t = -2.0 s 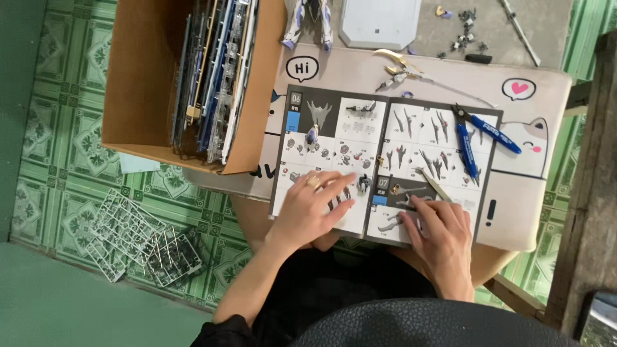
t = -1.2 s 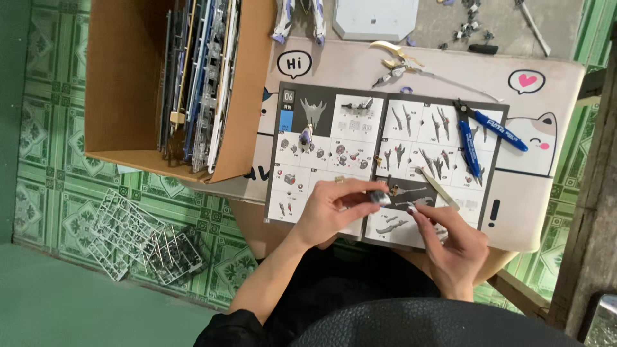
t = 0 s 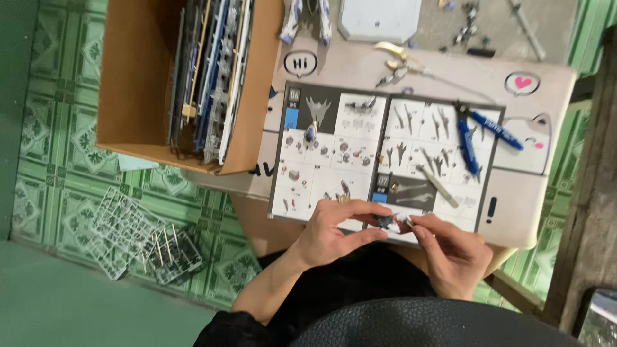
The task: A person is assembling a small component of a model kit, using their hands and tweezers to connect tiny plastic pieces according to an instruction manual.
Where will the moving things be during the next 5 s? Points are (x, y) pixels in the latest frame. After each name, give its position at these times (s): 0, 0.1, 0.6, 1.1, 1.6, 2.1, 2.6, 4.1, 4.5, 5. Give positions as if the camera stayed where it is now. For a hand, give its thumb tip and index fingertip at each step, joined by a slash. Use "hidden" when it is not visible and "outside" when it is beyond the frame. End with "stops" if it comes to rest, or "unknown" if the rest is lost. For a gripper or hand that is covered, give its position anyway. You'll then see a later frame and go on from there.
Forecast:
dark grey and white model subassembly: (385, 222) (386, 220) (388, 220) (390, 224) (392, 225) (393, 227) (399, 239) (395, 224) (395, 225) (396, 246)
left hand: (384, 237)/(387, 212) (384, 233)/(390, 210) (385, 231)/(391, 212) (387, 234)/(395, 217) (388, 235)/(398, 219) (389, 238)/(396, 218) (391, 251)/(397, 229) (392, 234)/(405, 211) (382, 232)/(401, 209) (388, 246)/(401, 231)
right hand: (416, 226)/(417, 218) (415, 225)/(414, 216) (412, 227)/(414, 219) (404, 233)/(407, 222) (405, 234)/(406, 225) (411, 244)/(413, 237) (416, 243)/(415, 241) (408, 231)/(394, 224) (407, 222)/(404, 221) (414, 260)/(403, 241)

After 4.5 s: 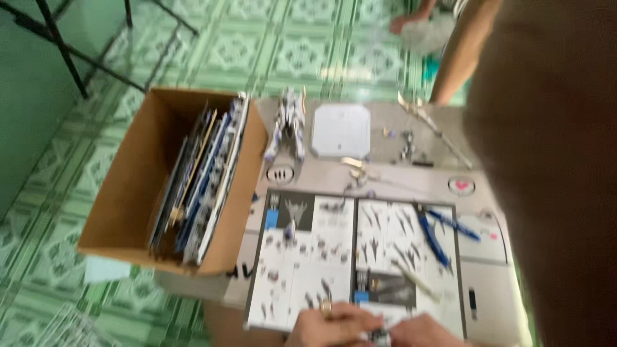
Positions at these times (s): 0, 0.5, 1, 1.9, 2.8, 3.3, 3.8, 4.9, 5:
dark grey and white model subassembly: (379, 337) outside outside outside outside outside outside outside outside
left hand: (364, 342)/(379, 314) outside/(383, 340) outside/(383, 344) outside/(385, 342) outside/(376, 341) outside outside outside outside
right hand: (394, 335)/(390, 335) outside outside outside outside outside outside outside outside

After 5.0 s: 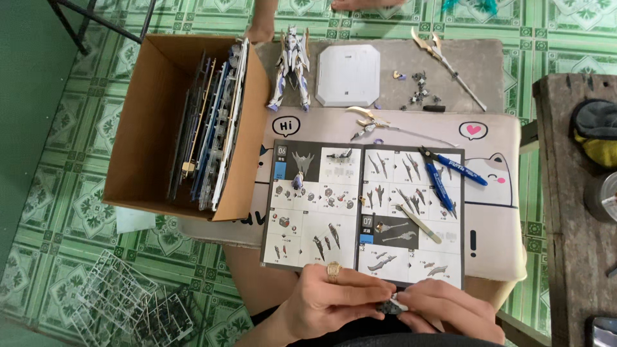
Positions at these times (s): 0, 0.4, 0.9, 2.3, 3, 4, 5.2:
dark grey and white model subassembly: (390, 307) (394, 313) (386, 296) (344, 198) (351, 221) (321, 213) (353, 174)
pale tweezers: (420, 225) (420, 225) (420, 225) hidden hidden (409, 217) (419, 220)
left hand: (382, 316)/(385, 288) (382, 327)/(385, 307) (376, 308)/(380, 287) (335, 204)/(342, 190) (345, 227)/(348, 213) (321, 224)/(323, 207) (352, 191)/(355, 173)
right hand: (394, 311)/(396, 299) (394, 314)/(396, 305) (389, 302)/(394, 290) (393, 229)/(390, 209) (381, 233)/(382, 228) (414, 222)/(413, 213) (383, 142)/(380, 134)

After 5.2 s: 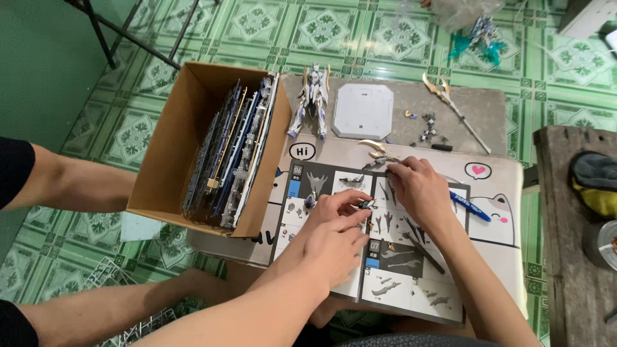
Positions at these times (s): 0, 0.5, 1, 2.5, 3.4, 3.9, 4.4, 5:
dark grey and white model subassembly: (364, 204) (367, 202) (377, 183) (391, 188) (396, 184) stops
tiny purple plastic piece: hidden hidden (388, 183) (401, 184) (403, 177) (397, 177) stops
left hand: (362, 220)/(366, 203) (369, 215)/(375, 197) (369, 189)/(378, 174) (382, 174)/(399, 170) (394, 191)/(396, 176) (393, 186)/(396, 178) stops
right hand: (393, 176)/(390, 168) (393, 180)/(389, 174) (393, 189)/(389, 184) (407, 188)/(404, 181) (409, 181)/(408, 178) (399, 183)/(398, 180) stops

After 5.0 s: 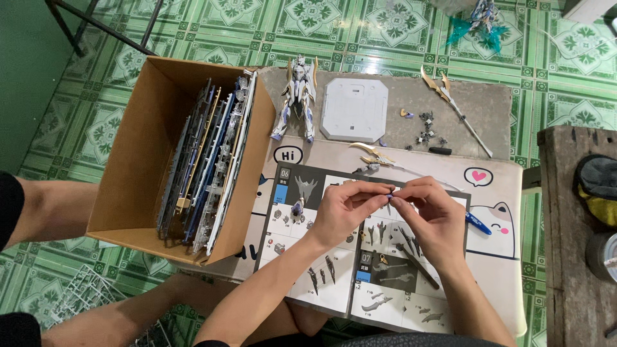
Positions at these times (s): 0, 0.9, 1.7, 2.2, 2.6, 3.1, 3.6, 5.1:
left hand: (387, 201)/(389, 190) (387, 208)/(391, 187) (387, 207)/(395, 190) (387, 212)/(393, 193) (387, 211)/(390, 196) (386, 214)/(387, 195) (386, 216)/(389, 198) (383, 212)/(385, 197)
right hand: (393, 200)/(396, 194) (398, 205)/(397, 196) (398, 201)/(395, 195) (397, 204)/(393, 202) (400, 204)/(396, 200) (403, 208)/(399, 202) stops

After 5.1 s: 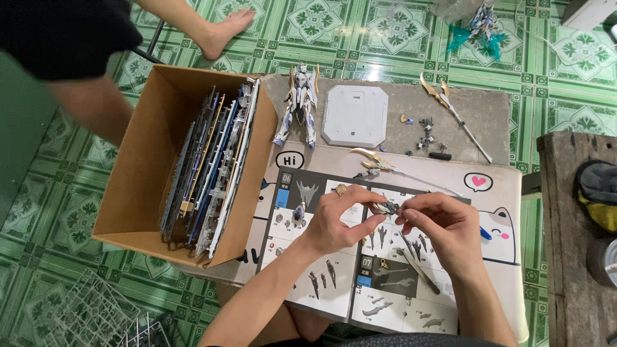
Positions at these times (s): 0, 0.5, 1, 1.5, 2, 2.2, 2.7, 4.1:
dark grey and white model subassembly: (387, 207) (384, 206) (390, 208) (387, 206) (387, 206) (361, 173) (351, 172) (382, 203)
tiny gold plastic piece: hidden hidden hidden hidden hidden (363, 236) (329, 238) hidden
left hand: (382, 216)/(384, 201) (379, 212)/(383, 202) (380, 218)/(387, 205) (384, 216)/(385, 197) (385, 213)/(388, 195) (360, 191)/(358, 173) (351, 183)/(350, 167) (383, 212)/(384, 192)
right hand: (404, 214)/(405, 204) (404, 215)/(405, 207) (405, 213)/(405, 202) (404, 215)/(405, 203) (398, 211)/(399, 202) (436, 192)/(433, 187) (338, 249)/(335, 239) (395, 206)/(391, 197)

